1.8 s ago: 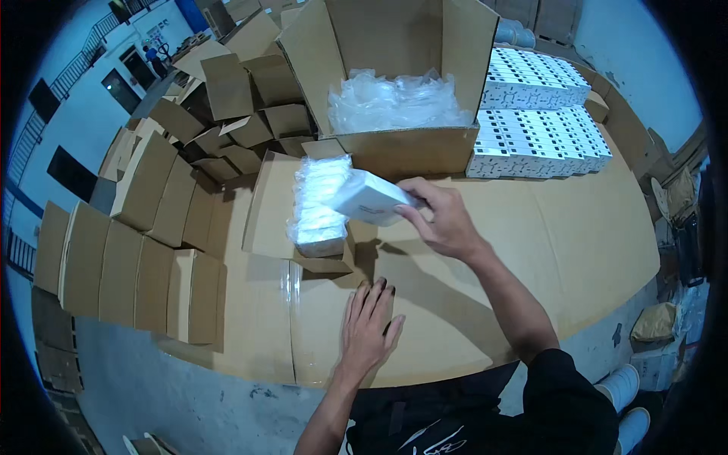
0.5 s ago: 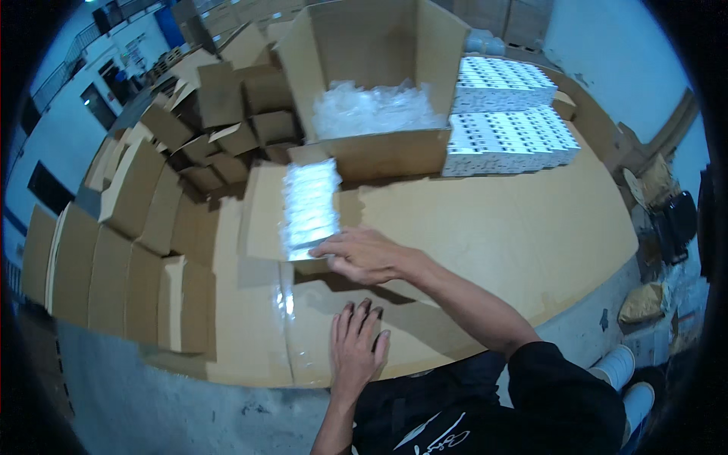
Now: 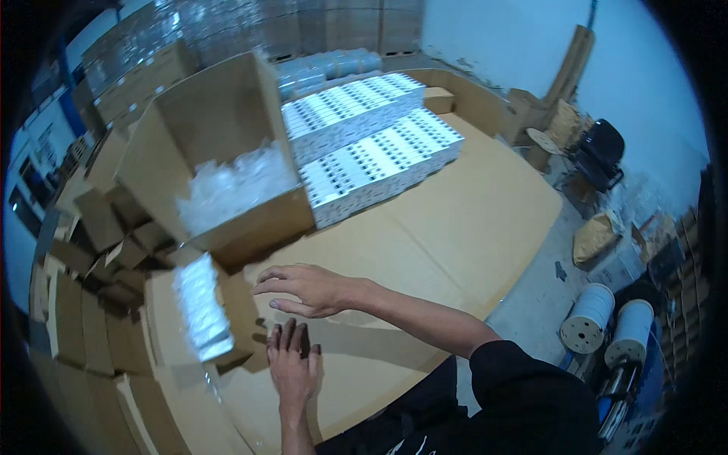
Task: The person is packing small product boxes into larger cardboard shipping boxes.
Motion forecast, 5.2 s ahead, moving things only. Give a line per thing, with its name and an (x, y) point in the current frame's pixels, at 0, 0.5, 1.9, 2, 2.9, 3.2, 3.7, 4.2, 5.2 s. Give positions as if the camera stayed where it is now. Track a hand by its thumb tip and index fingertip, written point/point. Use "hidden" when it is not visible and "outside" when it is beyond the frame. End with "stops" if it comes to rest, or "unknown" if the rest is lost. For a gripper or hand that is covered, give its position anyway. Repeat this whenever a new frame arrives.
small white product box with logo: hidden hidden (432, 100) (435, 102) (309, 286) (288, 273) (294, 275) stops
left hand: (314, 350)/(299, 328) (314, 291)/(306, 272) (381, 283)/(374, 261) (378, 284)/(372, 262) (282, 289)/(291, 277) (283, 282)/(274, 269) (287, 287)/(273, 272) (288, 291)/(265, 276) (257, 182)/(251, 175)
right hand: (276, 307)/(258, 291) (390, 142)/(384, 136) (438, 109)/(437, 100) (442, 112)/(441, 103) (328, 286)/(321, 270) (314, 275)/(306, 265) (317, 276)/(318, 258) (327, 281)/(314, 255) (336, 271)/(330, 260)

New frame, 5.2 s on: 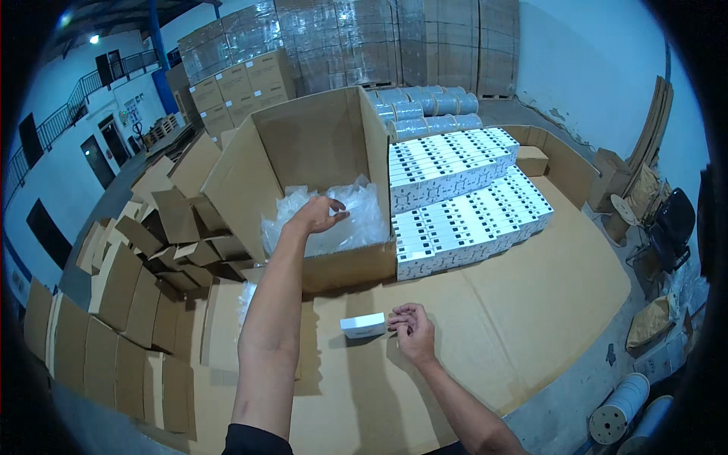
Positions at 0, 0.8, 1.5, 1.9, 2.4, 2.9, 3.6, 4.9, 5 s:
clear plastic bag: hidden (315, 173) (365, 353) (369, 353) (365, 359) (369, 363) (377, 368) (350, 364) (350, 364)
left hand: (347, 218)/(342, 209) (317, 184)/(305, 177) (362, 357)/(353, 346) (353, 365)/(351, 348) (331, 347)/(337, 354) (334, 349)/(333, 353) (354, 361)/(355, 360) (311, 347)/(320, 351) (310, 347)/(319, 351)
right hand: (404, 322)/(400, 310) (401, 318)/(400, 308) (370, 359)/(373, 338) (384, 347)/(382, 336) (379, 347)/(379, 332) (381, 349)/(380, 334) (380, 365)/(378, 346) (380, 365)/(384, 363) (381, 367)/(385, 365)

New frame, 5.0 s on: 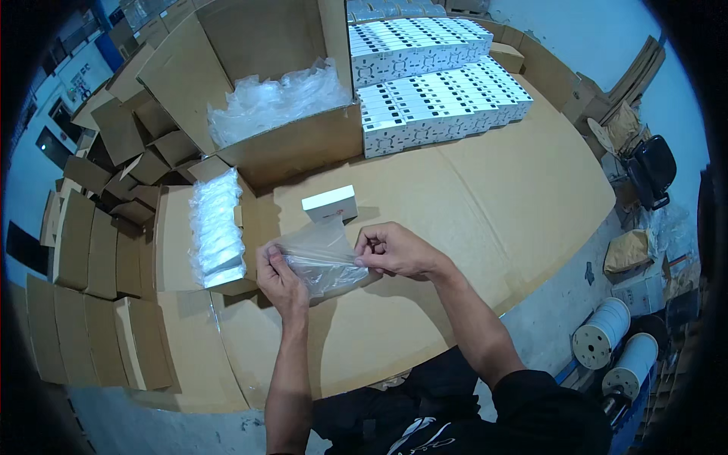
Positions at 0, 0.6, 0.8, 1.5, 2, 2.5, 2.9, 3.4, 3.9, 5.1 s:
clear plastic bag: (322, 259) (335, 254) (335, 253) (329, 247) (330, 250) (341, 254) (339, 259) (340, 262) (331, 265) (335, 245)
left hand: (273, 245)/(284, 249) (297, 242)/(304, 252) (289, 242)/(298, 249) (296, 245)/(296, 246) (324, 252)/(309, 242) (346, 263)/(329, 249) (345, 261)/(328, 248) (347, 262)/(330, 248) (345, 262)/(327, 247) (349, 272)/(324, 242)
right hand: (358, 260)/(362, 257) (363, 219)/(363, 228) (367, 216)/(368, 226) (346, 232)/(358, 227) (355, 226)/(355, 228) (369, 208)/(367, 196) (348, 234)/(345, 226) (344, 236)/(339, 224) (342, 257)/(340, 247) (379, 180)/(368, 163)

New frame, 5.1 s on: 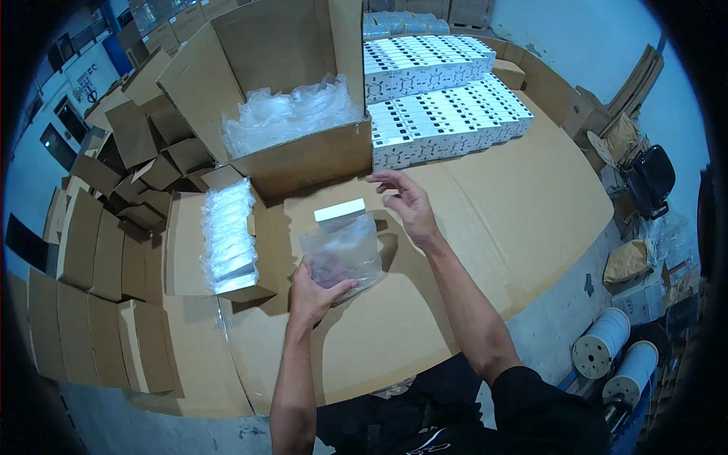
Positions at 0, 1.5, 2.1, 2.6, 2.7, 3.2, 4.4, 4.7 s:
small white product box with logo: (340, 215) (347, 214) (334, 235) (336, 239) (335, 241) stops
clear plastic bag: (342, 256) (342, 261) (338, 254) (334, 241) (334, 241) (335, 236) (336, 240) (339, 241)
left hand: (355, 282)/(331, 253) (351, 282)/(332, 255) (327, 248)/(324, 243) (319, 234)/(317, 233) (315, 232)/(316, 232) (307, 229)/(315, 223) (320, 232)/(301, 227) (331, 250)/(326, 237)
right hand: (386, 194)/(375, 178) (371, 203)/(377, 196) (353, 217)/(353, 207) (344, 218)/(339, 217) (345, 217)/(339, 217) (352, 213)/(339, 214) (352, 249)/(341, 235) (351, 247)/(343, 231)

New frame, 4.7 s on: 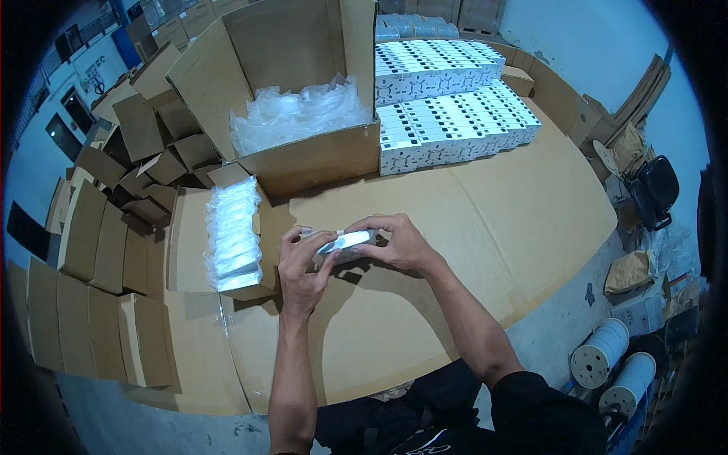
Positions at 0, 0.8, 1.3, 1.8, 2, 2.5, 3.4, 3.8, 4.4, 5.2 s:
small white product box with logo: (347, 245) (341, 248) (242, 246) (231, 257) (230, 261) (225, 267) hidden hidden hidden hidden
clear plastic bag: (345, 243) (338, 248) (239, 248) (228, 259) (226, 262) (219, 267) hidden hidden hidden hidden
small cardboard box with tuck lid: (233, 240) (233, 240) (233, 240) (233, 240) (233, 240) (233, 240) (233, 240) (231, 240) (301, 287) (315, 293)
left hand: (336, 252)/(332, 239) (342, 268)/(319, 242) (336, 358)/(323, 333) (335, 358)/(322, 334) (334, 358)/(321, 334) (336, 358)/(323, 332) (289, 309)/(218, 318) (266, 254)/(205, 285) (279, 330)/(245, 299) (312, 317)/(258, 282)
right hand: (357, 250)/(350, 233) (364, 240)/(359, 230) (276, 249)/(268, 230) (265, 258)/(236, 238) (261, 258)/(224, 247) (244, 296)/(220, 258) (308, 255)/(290, 191) (378, 267)/(369, 214) (368, 319)/(353, 298) (360, 310)/(361, 300)

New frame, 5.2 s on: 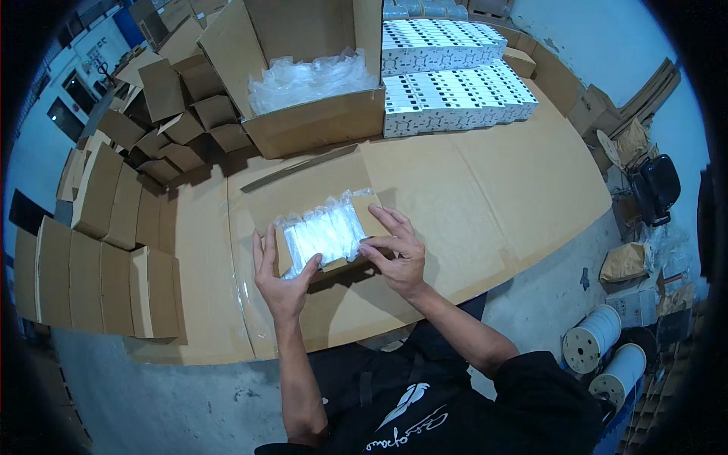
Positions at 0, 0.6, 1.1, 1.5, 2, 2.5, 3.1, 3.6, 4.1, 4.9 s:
left hand: (319, 259)/(271, 226) (316, 259)/(258, 240) (290, 259)/(257, 234) (295, 265)/(265, 250) (325, 273)/(281, 262) (308, 273)/(287, 269) (295, 278)/(288, 269) (298, 277)/(290, 271) (333, 274)/(324, 264) (328, 273)/(324, 266)
right hand: (363, 252)/(364, 242) (376, 249)/(364, 239) (375, 262)/(352, 256) (367, 265)/(359, 254) (353, 273)/(357, 262) (376, 256)/(383, 236) (391, 245)/(388, 230) (388, 249)/(386, 239) (355, 271)/(357, 265) (352, 266)/(353, 259)

